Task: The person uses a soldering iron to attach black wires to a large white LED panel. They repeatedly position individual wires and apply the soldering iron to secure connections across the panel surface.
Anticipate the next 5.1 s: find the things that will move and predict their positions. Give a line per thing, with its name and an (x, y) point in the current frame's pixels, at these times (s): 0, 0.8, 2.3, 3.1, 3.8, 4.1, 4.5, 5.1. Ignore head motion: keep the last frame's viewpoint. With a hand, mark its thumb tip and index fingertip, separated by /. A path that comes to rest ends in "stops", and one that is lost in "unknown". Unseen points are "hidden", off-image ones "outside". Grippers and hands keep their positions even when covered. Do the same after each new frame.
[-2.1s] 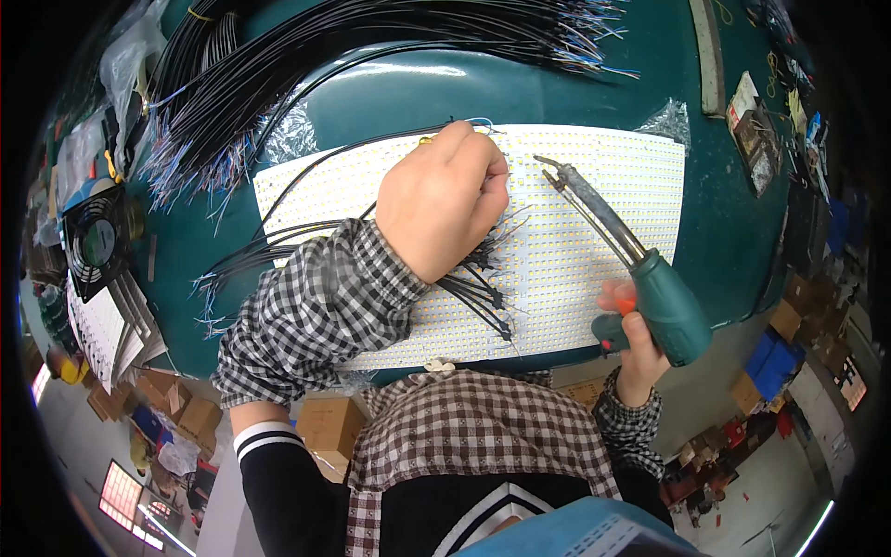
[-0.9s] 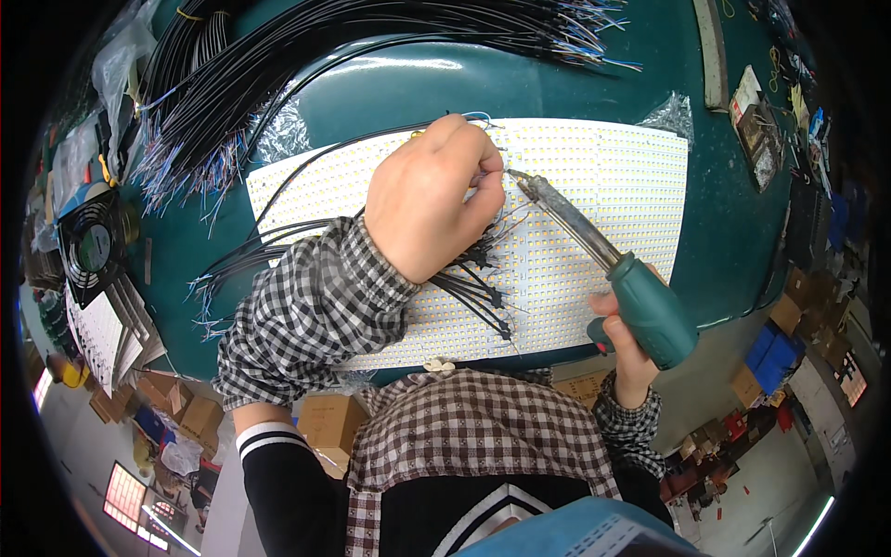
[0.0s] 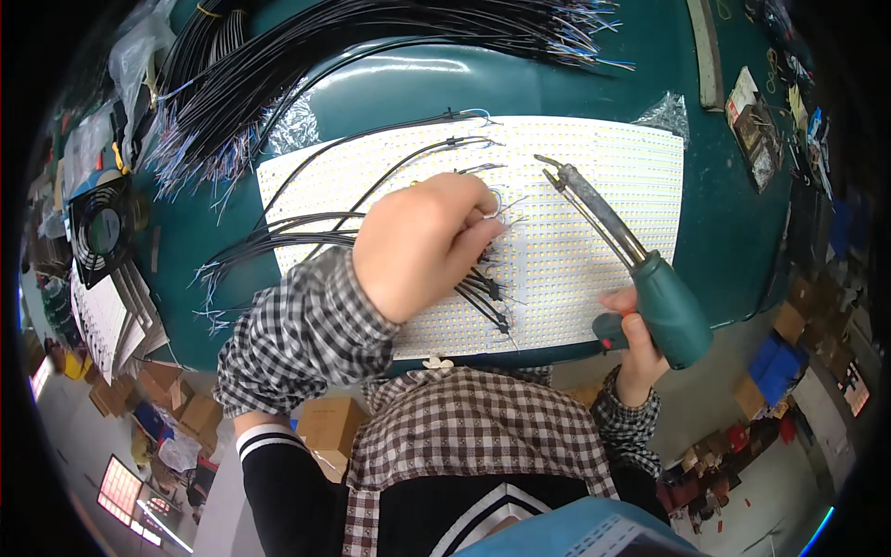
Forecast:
green soldering gun: (647, 269) (650, 275) (619, 278) (647, 277) (651, 278) (656, 279) (658, 279) (654, 285)
black wire with blue and white leads: hidden hidden hidden (349, 221) (335, 244) (302, 244) (337, 243) (346, 230)
left hand: (487, 235)/(485, 213) (490, 192)/(489, 185) unknown
right hand: (625, 313)/(626, 288) (634, 316)/(632, 287) (589, 326)/(618, 274) (631, 321)/(623, 302) (633, 323)/(632, 295) stops

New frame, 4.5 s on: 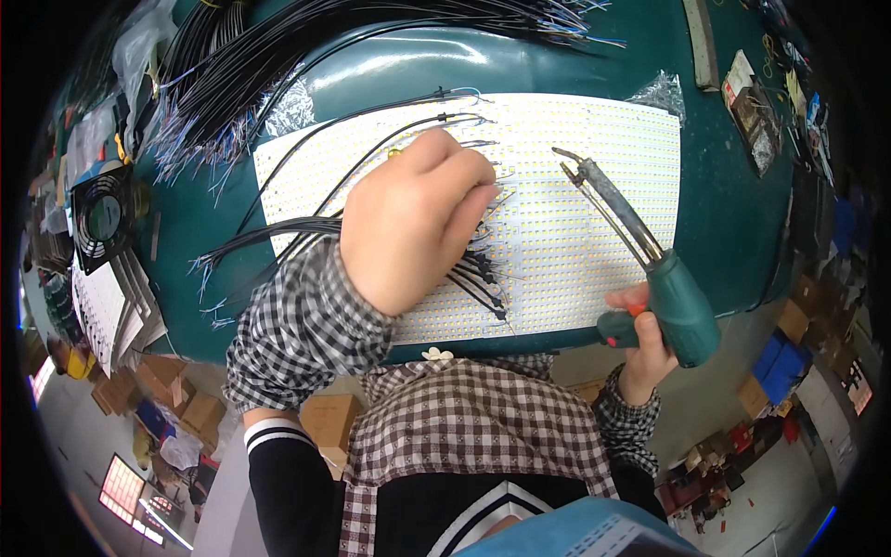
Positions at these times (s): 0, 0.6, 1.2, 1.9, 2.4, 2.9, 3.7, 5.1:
green soldering gun: (663, 266) (659, 272) (640, 277) (624, 279) (621, 279) (628, 279) (643, 272) (641, 275)
black wire with blue and white leads: (334, 223) (344, 212) (352, 211) (355, 211) hidden hidden hidden hidden
black wire with blue and white leads: hidden hidden hidden hidden hidden hidden (319, 223) (349, 214)
right hand: (644, 312)/(641, 281) (640, 316)/(641, 278) (612, 328)/(619, 287) (592, 333)/(620, 276) (588, 331)/(627, 271) (592, 331)/(618, 276) (622, 318)/(621, 290) (625, 325)/(627, 277)

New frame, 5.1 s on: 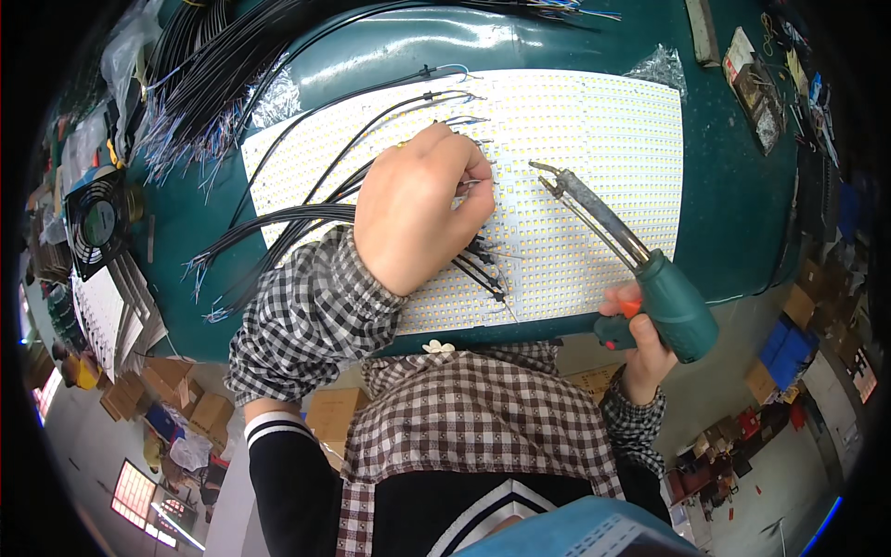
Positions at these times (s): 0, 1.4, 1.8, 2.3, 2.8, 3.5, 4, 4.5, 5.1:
green soldering gun: (651, 266) (621, 278) (626, 281) (634, 279) (651, 274) (647, 266) (646, 261) (640, 270) (619, 275)
left hand: (476, 184)/(474, 177) (480, 186)/(476, 182) (480, 185)/(475, 180) (465, 192)/(459, 178) (447, 208)/(451, 199) (448, 209)/(462, 197) (466, 200)/(471, 190) (469, 189)/(465, 186) (470, 191)/(469, 182)
right hand: (635, 319)/(636, 269) (590, 331)/(627, 270) (589, 333)/(629, 272) (604, 329)/(613, 293) (626, 321)/(626, 286) (630, 314)/(625, 287) (631, 311)/(627, 276) (625, 314)/(620, 277) (586, 327)/(615, 273)

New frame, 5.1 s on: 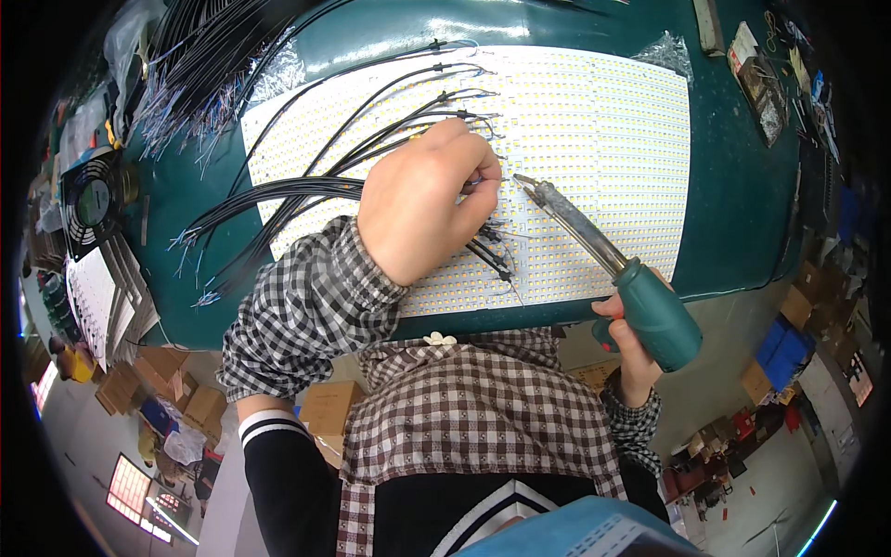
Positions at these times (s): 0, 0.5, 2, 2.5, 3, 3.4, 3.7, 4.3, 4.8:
green soldering gun: (628, 273) (624, 275) (645, 273) (645, 269) (648, 266) (652, 269) (654, 272) (636, 277) (623, 281)
black wire with blue and white leads: (334, 178) (338, 181) (319, 135) stops
black wire with blue and white leads: hidden hidden (322, 182) (314, 187) (292, 187) (301, 188) (331, 182) (338, 173) (341, 172)
left hand: (481, 181)/(481, 172) (482, 184)/(483, 177) (435, 207)/(468, 183) (449, 198)/(464, 189) (447, 178)/(465, 170) (459, 193)/(468, 181) (467, 190)/(472, 176) (478, 187)/(477, 178) (479, 187)/(481, 179)
right hand: (593, 325)/(623, 271) (591, 328)/(630, 268) (627, 320)/(633, 272) (630, 315)/(624, 280) (633, 313)/(631, 274) (635, 316)/(634, 275) (637, 318)/(637, 274) (621, 322)/(618, 281) (591, 329)/(624, 275)

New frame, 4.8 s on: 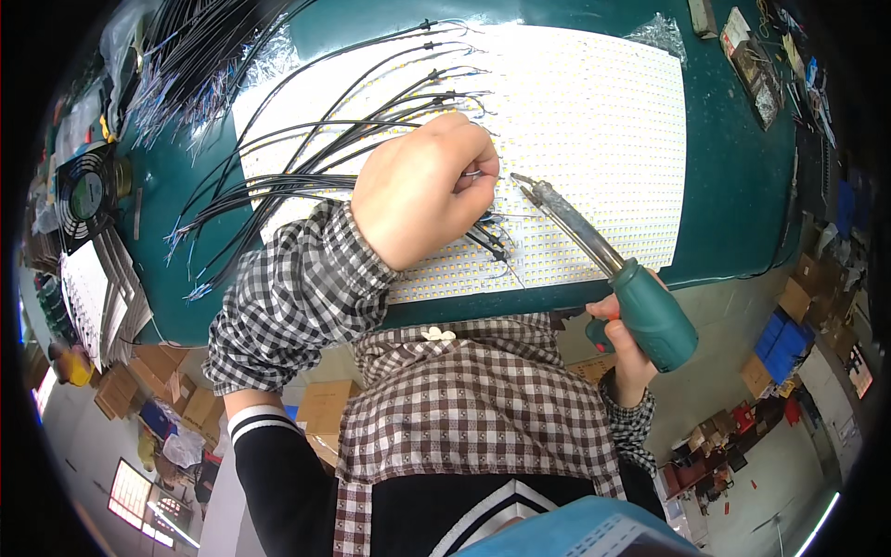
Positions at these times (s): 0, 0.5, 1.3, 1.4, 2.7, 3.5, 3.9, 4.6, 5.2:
green soldering gun: (625, 274) (619, 272) (631, 270) (632, 271) (653, 263) (656, 260) (656, 266) (629, 275) (619, 273)
left hand: (478, 177)/(480, 169) (480, 177)/(481, 170) (481, 185)/(480, 170) (478, 188)/(479, 172) (448, 217)/(447, 198) (456, 182)/(464, 176) (471, 184)/(467, 173) stops
right hand: (593, 323)/(625, 268) (587, 323)/(626, 264) (601, 318)/(603, 298) (603, 319)/(604, 298) (636, 308)/(629, 275) (636, 309)/(636, 266) (640, 310)/(636, 267) (599, 324)/(626, 265) (588, 323)/(620, 269)

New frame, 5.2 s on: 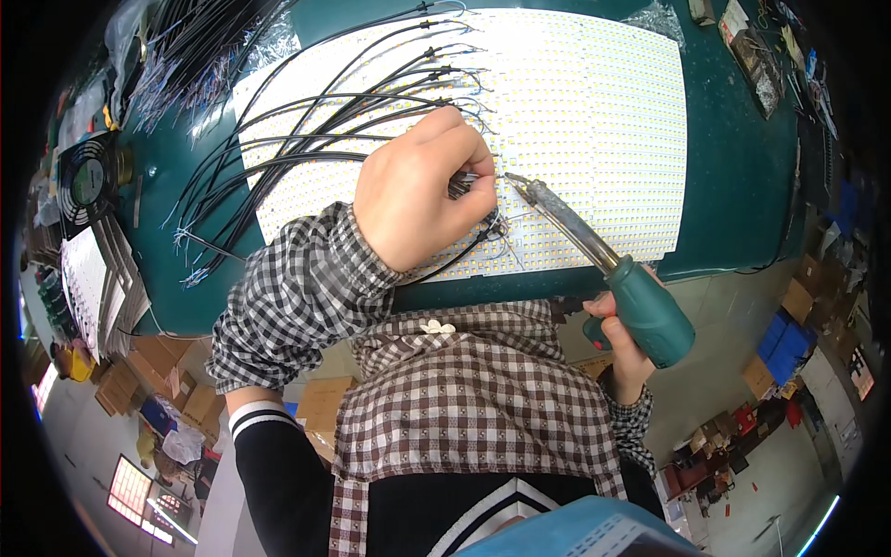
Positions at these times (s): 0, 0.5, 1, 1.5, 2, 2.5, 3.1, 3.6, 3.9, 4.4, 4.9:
green soldering gun: (621, 270) (618, 270) (628, 271) (638, 267) (642, 264) (647, 264) (644, 274) (626, 276) (618, 279) stops
black wire with blue and white leads: (343, 156) (344, 155) (344, 155) (340, 204) stops
black wire with blue and white leads: hidden hidden hidden (347, 155) (327, 202) (327, 211) (335, 211) (337, 209) (338, 208) (337, 208) hidden
left hand: (476, 180)/(473, 171) (476, 178)/(474, 171) (477, 176)/(472, 170) (468, 213)/(489, 195) (467, 246)/(474, 221) (472, 207)/(489, 189) (479, 194)/(475, 188) stops
right hand: (589, 320)/(621, 267) (587, 321)/(624, 263) (593, 322)/(628, 264) (609, 316)/(615, 285) (626, 309)/(622, 282) (630, 310)/(624, 281) (626, 313)/(625, 275) (595, 325)/(623, 268) (589, 330)/(620, 271) stops

